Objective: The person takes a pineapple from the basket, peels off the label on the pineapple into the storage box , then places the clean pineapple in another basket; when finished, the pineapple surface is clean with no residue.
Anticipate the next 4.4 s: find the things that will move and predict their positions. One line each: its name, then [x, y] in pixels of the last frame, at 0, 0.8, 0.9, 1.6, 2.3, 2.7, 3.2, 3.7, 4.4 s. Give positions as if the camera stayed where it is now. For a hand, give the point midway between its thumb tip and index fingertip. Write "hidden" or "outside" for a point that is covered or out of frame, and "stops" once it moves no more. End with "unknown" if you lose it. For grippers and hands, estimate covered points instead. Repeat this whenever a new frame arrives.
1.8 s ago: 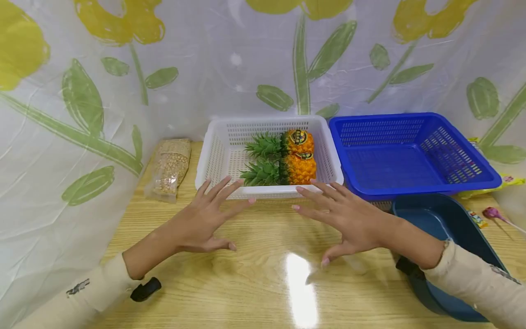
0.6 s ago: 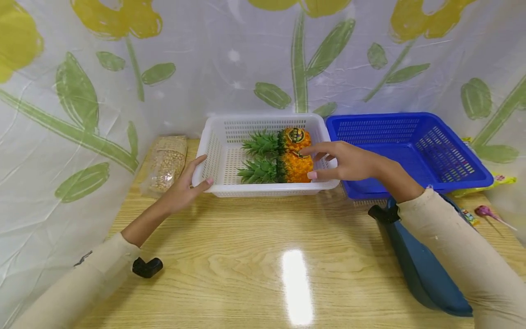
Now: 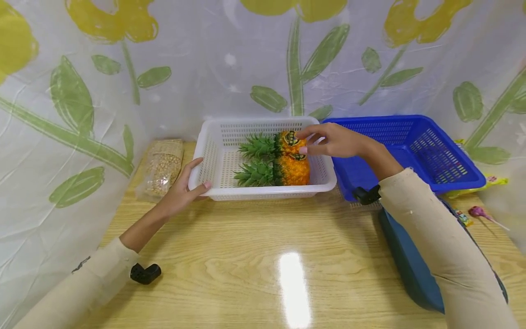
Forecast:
right hand: [292, 145] [285, 130] [285, 129] [281, 134] [277, 141] stops

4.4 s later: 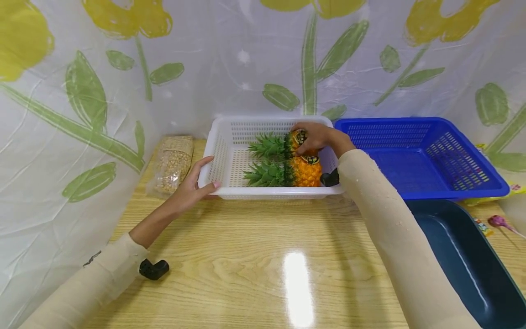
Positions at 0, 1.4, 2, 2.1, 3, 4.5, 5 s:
small pineapple with green crown: [293, 143] [290, 136] [294, 127] [296, 127] [299, 162] [300, 234] [299, 235]
round black and gold label: [301, 136] [302, 126] [311, 118] [313, 118] [321, 152] [323, 226] [320, 229]
right hand: [287, 142] [285, 132] [291, 124] [292, 125] [297, 158] [302, 229] [300, 231]

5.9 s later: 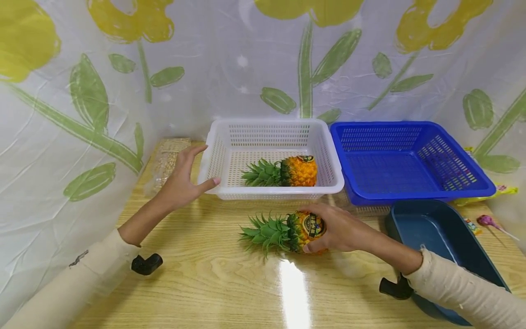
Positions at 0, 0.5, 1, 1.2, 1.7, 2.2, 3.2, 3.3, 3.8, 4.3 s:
left hand: [209, 162] [235, 182] [267, 226] [271, 229] [276, 228] [277, 230] stops
right hand: [294, 227] [295, 226] [295, 227] [296, 227] [296, 226] [295, 227] [298, 224] [299, 221] stops

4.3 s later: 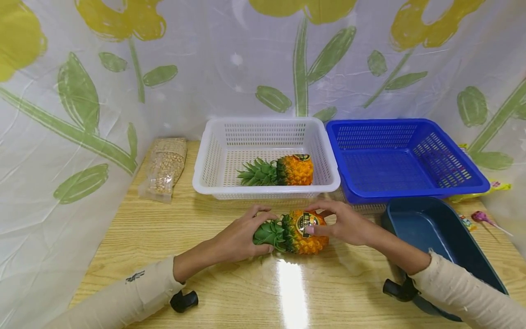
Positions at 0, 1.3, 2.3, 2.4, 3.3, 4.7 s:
round black and gold label: [307, 224] [308, 224] [308, 225] [308, 224] [335, 216] [394, 220]
right hand: [298, 219] [303, 217] [304, 221] [304, 220] [329, 211] [385, 210]

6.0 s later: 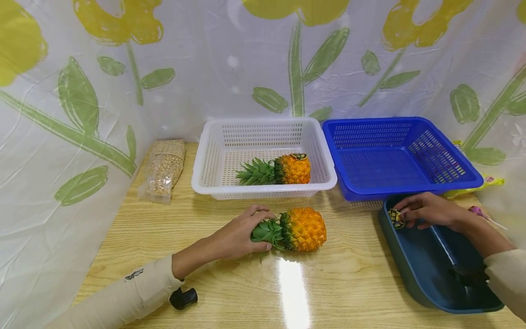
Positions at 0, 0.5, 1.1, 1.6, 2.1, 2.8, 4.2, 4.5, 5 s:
right hand: [388, 212] [387, 213] [391, 211] [392, 213] [378, 219] [326, 214] [285, 227] stops

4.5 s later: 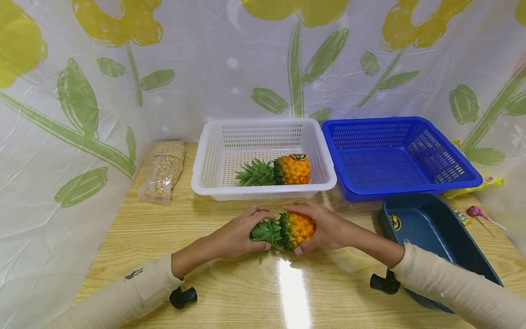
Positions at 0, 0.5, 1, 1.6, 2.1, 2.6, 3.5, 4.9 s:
small pineapple with green crown: [288, 230] [288, 231] [290, 231] [296, 229] [311, 221] [328, 207] [356, 170] [394, 143]
left hand: [268, 230] [268, 231] [269, 231] [270, 226] [257, 207] [243, 191] [238, 194] [239, 194]
right hand: [283, 228] [283, 228] [285, 228] [293, 226] [309, 217] [326, 202] [353, 166] [389, 139]

